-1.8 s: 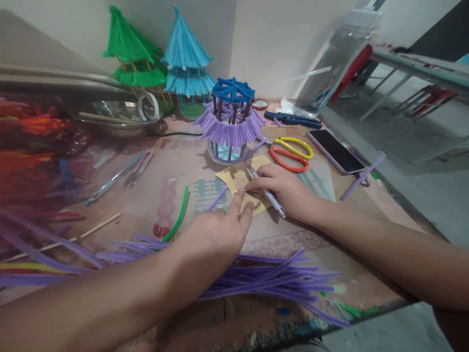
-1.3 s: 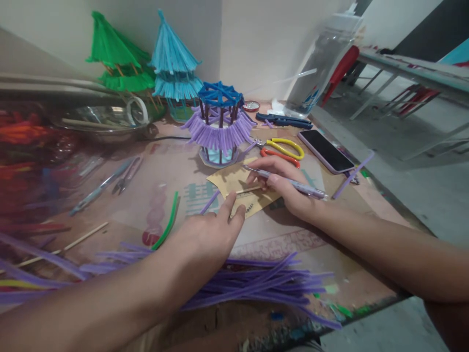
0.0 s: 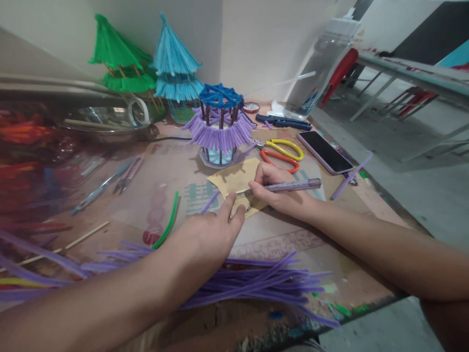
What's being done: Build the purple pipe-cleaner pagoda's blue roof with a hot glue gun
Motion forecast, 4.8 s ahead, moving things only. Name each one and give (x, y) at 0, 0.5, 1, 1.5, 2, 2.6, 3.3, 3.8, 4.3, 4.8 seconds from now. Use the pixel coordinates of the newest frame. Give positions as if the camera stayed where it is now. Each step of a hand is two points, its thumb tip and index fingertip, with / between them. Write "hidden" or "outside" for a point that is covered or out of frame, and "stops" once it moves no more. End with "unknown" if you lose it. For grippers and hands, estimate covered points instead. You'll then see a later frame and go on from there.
purple pen: (286, 187) (286, 187) (292, 177) (293, 176) (294, 175) (295, 175) (259, 186) stops
thin wooden stick: (243, 192) (243, 192) (244, 191) (244, 190) (244, 190) (244, 191) (258, 167) hidden hidden hidden
scissors with red and yellow handles: (275, 153) (275, 153) (275, 153) (275, 153) (275, 153) (275, 153) (275, 153) (273, 152) (283, 146) (355, 83)
left hand: (212, 229)/(242, 206) (212, 228)/(241, 206) (211, 230)/(241, 208) (211, 231)/(240, 209) (210, 229)/(240, 209) (216, 225)/(237, 209) (218, 186)/(215, 189) unknown
right hand: (248, 184)/(260, 189) (249, 183)/(260, 188) (255, 175)/(267, 182) (256, 175)/(269, 182) (257, 173)/(270, 181) (257, 173)/(268, 181) (284, 155)/(281, 157) (271, 153)/(269, 142) (282, 153)/(277, 148) (333, 119)/(303, 97)

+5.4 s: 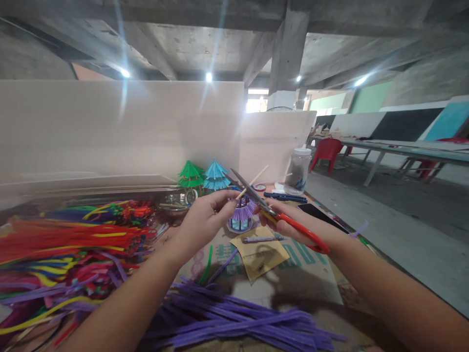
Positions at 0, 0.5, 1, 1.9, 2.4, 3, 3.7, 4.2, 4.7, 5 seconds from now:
thin wooden stick: (251, 183) (253, 183) (253, 183) (229, 206) (238, 218) (201, 180) (229, 192) (226, 182) (229, 177) (256, 209)
scissors with red and yellow handles: (273, 213) (273, 214) (273, 215) (269, 233) (269, 241) (266, 264) (261, 263) stops
dark blue pipe cutter: (285, 198) (285, 198) (285, 198) (285, 198) (285, 198) (285, 198) (280, 196) (277, 196) (312, 194) (269, 190)
left hand: (236, 201)/(244, 198) (235, 202)/(244, 199) (235, 203)/(245, 199) (232, 214)/(236, 187) (237, 226)/(250, 202) (208, 181)/(203, 163) (235, 194)/(233, 198) (232, 201)/(234, 189) (230, 200)/(231, 197) (267, 227)/(261, 227)
right hand: (276, 226)/(256, 217) (283, 228)/(252, 218) (274, 228)/(257, 219) (256, 247)/(253, 239) (267, 260)/(246, 244) (266, 271)/(261, 259) (283, 200)/(283, 194) (285, 201)/(284, 194) (297, 202)/(290, 194) (253, 213)/(239, 189)

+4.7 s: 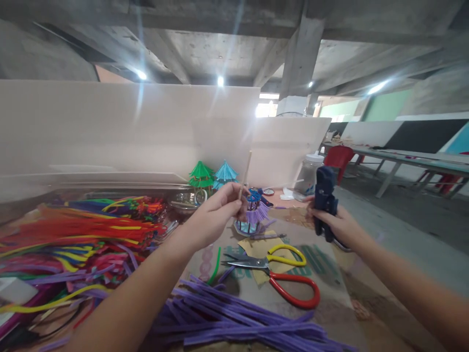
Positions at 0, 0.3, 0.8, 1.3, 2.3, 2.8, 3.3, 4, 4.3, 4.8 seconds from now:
thin wooden stick: (246, 179) (270, 212) (266, 214) (254, 204) (221, 209) (265, 250) (238, 176) (262, 182) (277, 193) (283, 194)
dark blue pipe cutter: (325, 201) (290, 194) (298, 191) (253, 184) (230, 193) (271, 210) (305, 184) (273, 201) (271, 211) (274, 209)
left hand: (246, 201)/(247, 198) (282, 231)/(274, 230) (271, 226)/(267, 232) (260, 210)/(259, 208) (253, 208)/(242, 209) (271, 250)/(269, 242) (243, 192)/(248, 190) (248, 199)/(257, 202) (248, 212)/(255, 217) (249, 216)/(259, 215)
right hand: (309, 209)/(301, 200) (268, 216)/(255, 192) (266, 225)/(253, 204) (263, 221)/(246, 202) (276, 243)/(245, 206) (255, 236)/(243, 221) (287, 206)/(277, 178) (276, 217)/(266, 194) (277, 219)/(265, 195) (278, 220)/(269, 197)

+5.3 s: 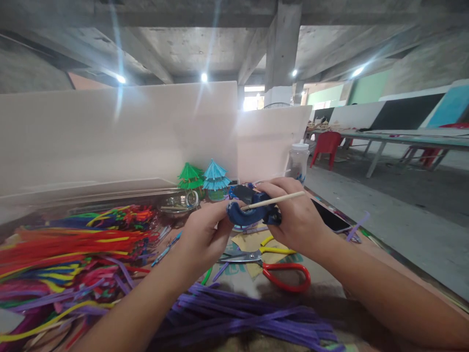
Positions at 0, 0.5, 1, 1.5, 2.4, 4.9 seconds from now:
thin wooden stick: (270, 201) (274, 204) (278, 206) (279, 211) (233, 225) hidden
dark blue pipe cutter: (251, 207) (253, 210) (253, 212) (254, 214) (246, 222) (265, 197)
left hand: (231, 217)/(245, 220) (230, 219)/(246, 222) (229, 221)/(246, 224) (230, 222)/(238, 236) (234, 242)/(252, 196) (186, 206)/(192, 198)
right hand: (268, 212)/(255, 190) (270, 210)/(256, 190) (268, 211)/(255, 190) (269, 212)/(255, 196) (245, 247)/(236, 229) (269, 206)/(278, 199)

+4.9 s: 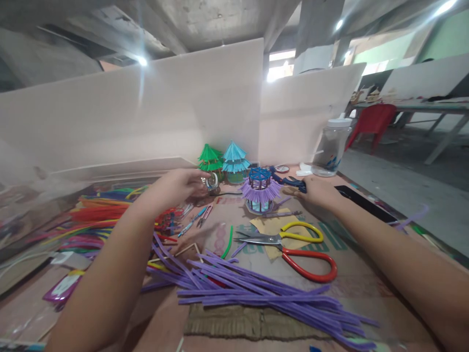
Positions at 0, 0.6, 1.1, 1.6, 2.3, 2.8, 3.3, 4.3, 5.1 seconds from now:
dark blue pipe cutter: (289, 182) (287, 186) (288, 186) (286, 184) (296, 189) stops
short wooden stick piece: hidden hidden hidden hidden (269, 181) (266, 189) (273, 184) (277, 204) (272, 218)
left hand: (205, 187)/(211, 179) (181, 246)/(181, 251) (194, 249)/(199, 253) (166, 245)/(171, 241) (284, 182)/(287, 148) (264, 174)/(270, 180) (264, 185)/(261, 189) (269, 245)/(265, 239) (272, 250)/(262, 244)
right hand: (292, 192)/(303, 185) (289, 192)/(299, 188) (289, 192)/(299, 188) (287, 191)/(296, 188) (270, 199)/(260, 203) (271, 198)/(263, 199) (279, 186)/(281, 186) (279, 207)/(280, 218) (275, 220)/(277, 226)

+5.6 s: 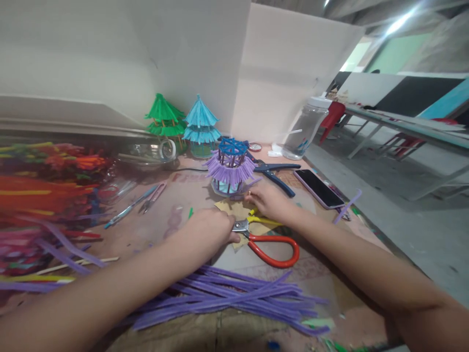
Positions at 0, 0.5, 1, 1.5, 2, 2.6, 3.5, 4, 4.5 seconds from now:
scissors with red and yellow handles: (249, 231) (249, 231) (249, 231) (249, 231) (249, 231) (260, 231) (273, 211) (265, 224) (262, 235)
short wooden stick piece: (242, 199) (242, 198) (256, 203) (250, 209) (248, 201) (240, 204) (259, 179) (243, 199) (243, 206)
left hand: (237, 239)/(226, 229) (237, 238)/(227, 230) (243, 209)/(244, 213) (249, 210)/(239, 224) (227, 235)/(229, 224) (238, 236)/(233, 210) (209, 218)/(218, 217) (136, 145)/(137, 143) (236, 215)/(234, 213)
right hand: (245, 204)/(244, 211) (245, 203)/(246, 211) (263, 192)/(255, 200) (252, 204)/(255, 211) (254, 200)/(255, 207) (247, 206)/(246, 210) (262, 185)/(264, 194) (249, 202)/(249, 207) (250, 213)/(248, 215)

